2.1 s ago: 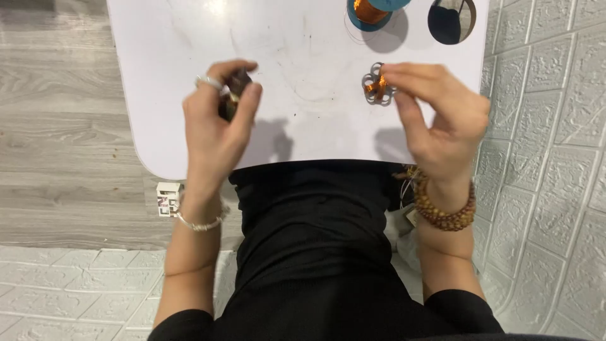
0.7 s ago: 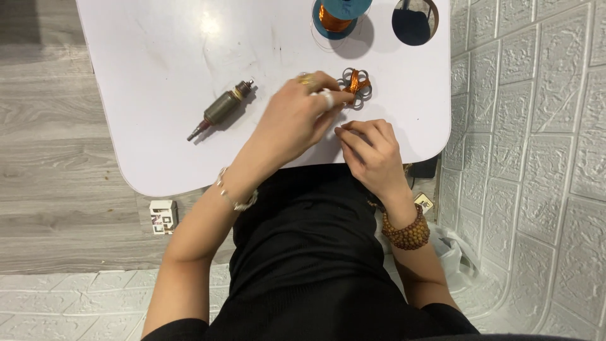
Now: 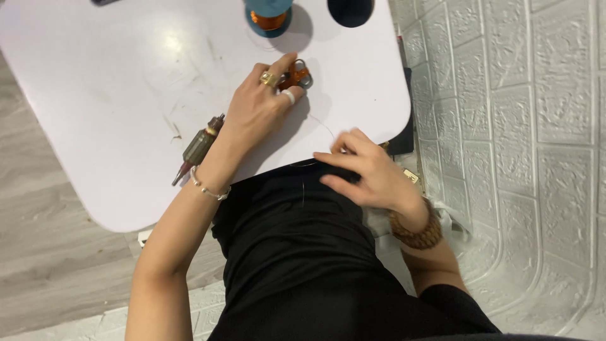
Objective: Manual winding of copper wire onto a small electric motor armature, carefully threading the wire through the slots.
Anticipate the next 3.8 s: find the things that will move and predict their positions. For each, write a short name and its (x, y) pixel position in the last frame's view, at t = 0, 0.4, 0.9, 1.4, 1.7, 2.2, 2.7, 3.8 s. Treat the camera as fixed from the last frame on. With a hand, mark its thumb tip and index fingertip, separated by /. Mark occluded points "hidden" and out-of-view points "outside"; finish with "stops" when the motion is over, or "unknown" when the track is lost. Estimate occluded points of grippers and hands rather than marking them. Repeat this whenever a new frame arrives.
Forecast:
gray flower-shaped bobbin wound with copper: (294, 78) (274, 65) (214, 92) (199, 99) (196, 101) (186, 108) (101, 126) (75, 143)
thin copper wire strand: (324, 128) hidden hidden hidden hidden (237, 197) (217, 137) (210, 139)
left hand: (280, 89)/(291, 94) (283, 83)/(281, 75) (246, 118)/(210, 48) (238, 124)/(192, 65) (235, 120)/(192, 70) (226, 120)/(172, 88) (187, 131)/(63, 112) (166, 145)/(20, 138)
right hand: (322, 178)/(312, 155) (297, 135)/(298, 132) (260, 104)/(256, 107) (246, 122)/(243, 122) (239, 121)/(239, 125) (238, 138)/(237, 147) (251, 141)/(243, 142) (254, 135)/(265, 143)

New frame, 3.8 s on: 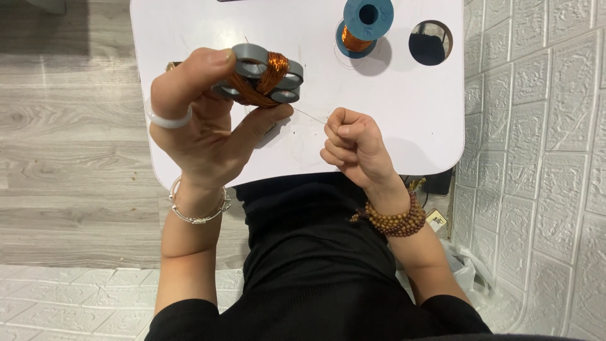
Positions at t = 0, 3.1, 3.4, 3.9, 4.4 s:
gray flower-shaped bobbin wound with copper: (259, 77) hidden outside (308, 60) (316, 66)
thin copper wire strand: (311, 116) (276, 63) (292, 87) (328, 141) (321, 139)
left hand: (288, 107)/(222, 63) outside/(54, 10) outside (331, 95)/(293, 32) (334, 102)/(303, 37)
right hand: (334, 127)/(339, 136) (379, 114)/(379, 118) (394, 120)/(393, 120) (358, 83)/(352, 60) (328, 104)/(328, 101)

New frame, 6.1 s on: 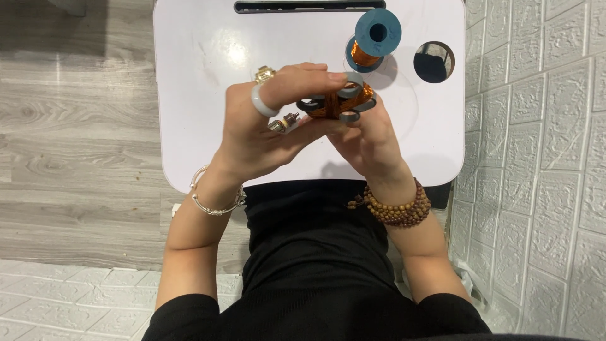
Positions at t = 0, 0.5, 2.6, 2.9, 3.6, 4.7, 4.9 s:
gray flower-shaped bobbin wound with copper: (336, 99) (327, 94) hidden hidden (263, 35) (250, 51) (247, 55)
thin copper wire strand: (415, 109) hidden (333, 107) (323, 73) (345, 127) (311, 163) (311, 156)
left hand: (344, 126)/(333, 80) (333, 121)/(300, 75) outside/(36, 24) outside (268, 42)/(249, 15) (305, 161)/(304, 161) (309, 156)/(309, 151)
right hand: (339, 103)/(316, 89) (330, 122)/(323, 125) (366, 120)/(366, 121) (406, 132)/(404, 136) (416, 184)/(418, 192) (313, 168)/(318, 156) (316, 159)/(315, 155)

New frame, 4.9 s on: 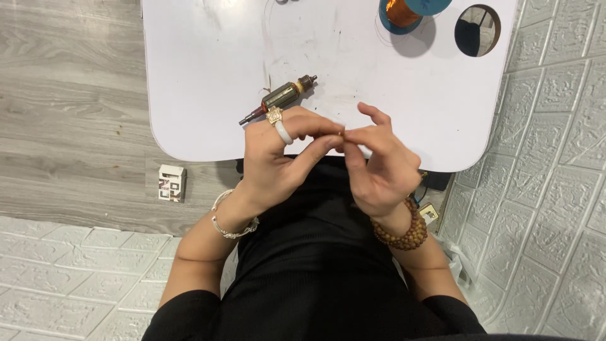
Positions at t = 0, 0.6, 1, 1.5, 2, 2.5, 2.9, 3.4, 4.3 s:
thin copper wire strand: (342, 135) (352, 132) (349, 128) (351, 124) (348, 125) (353, 118) (354, 116) (371, 132) (371, 150)
left hand: (340, 136)/(342, 130) (348, 134)/(349, 131) (342, 130)/(345, 116) (348, 128)/(356, 117) (347, 120)/(353, 111) (351, 123)/(359, 112) (354, 117)/(356, 108) (365, 137)/(366, 134) (361, 156)/(359, 154)
right hand: (346, 138)/(345, 134) (359, 137)/(357, 127) (356, 129)/(354, 127) (354, 125)/(345, 121) (348, 131)/(336, 130) (359, 120)/(347, 118) (354, 118)/(346, 112) (371, 140)/(374, 127) (367, 147)/(373, 152)

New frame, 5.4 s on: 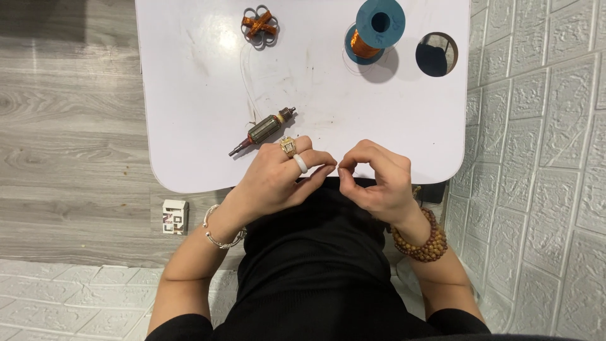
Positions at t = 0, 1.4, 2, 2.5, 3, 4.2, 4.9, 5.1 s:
thin copper wire strand: (337, 166) (343, 151) (330, 157) (331, 156) (331, 151) (352, 157) stops
left hand: (328, 168)/(332, 164) (324, 157)/(328, 154) (321, 159)/(325, 156) (311, 155)/(316, 155) (315, 153)/(319, 149) (345, 155)/(348, 153) stops
right hand: (338, 165)/(341, 169) (351, 155)/(365, 142) (337, 158)/(335, 152) (345, 150)/(344, 152) (336, 163)/(343, 147) (352, 158)/(359, 152) (351, 157)/(357, 155) (348, 158)/(354, 156)

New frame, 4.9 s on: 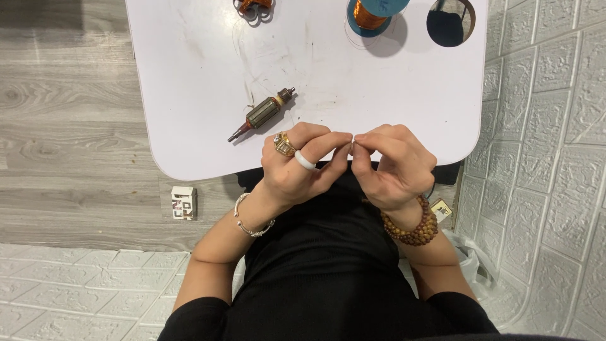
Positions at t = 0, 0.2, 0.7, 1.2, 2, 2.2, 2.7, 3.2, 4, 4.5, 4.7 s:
thin copper wire strand: (352, 140) (349, 141) (349, 141) (347, 142) (346, 146) (346, 152) (349, 154) (329, 150) (307, 139) (324, 136) (328, 141)
left hand: (346, 140)/(348, 138) (344, 139)/(346, 139) (339, 138)/(338, 141) (341, 141)/(340, 143) (338, 145)/(340, 139) (342, 148)/(345, 145) (344, 152)/(343, 146) (321, 161)/(328, 149) (303, 150)/(306, 133) (320, 144)/(330, 130) (327, 150)/(335, 137)
right hand: (351, 139)/(357, 137) (348, 141)/(354, 138) (356, 149)/(354, 138) (346, 144)/(351, 142) (347, 148)/(352, 142) (343, 158)/(345, 148) (362, 151)/(354, 148) (334, 145)/(313, 129) (319, 145)/(311, 147) (331, 144)/(316, 141) (332, 148)/(317, 147)

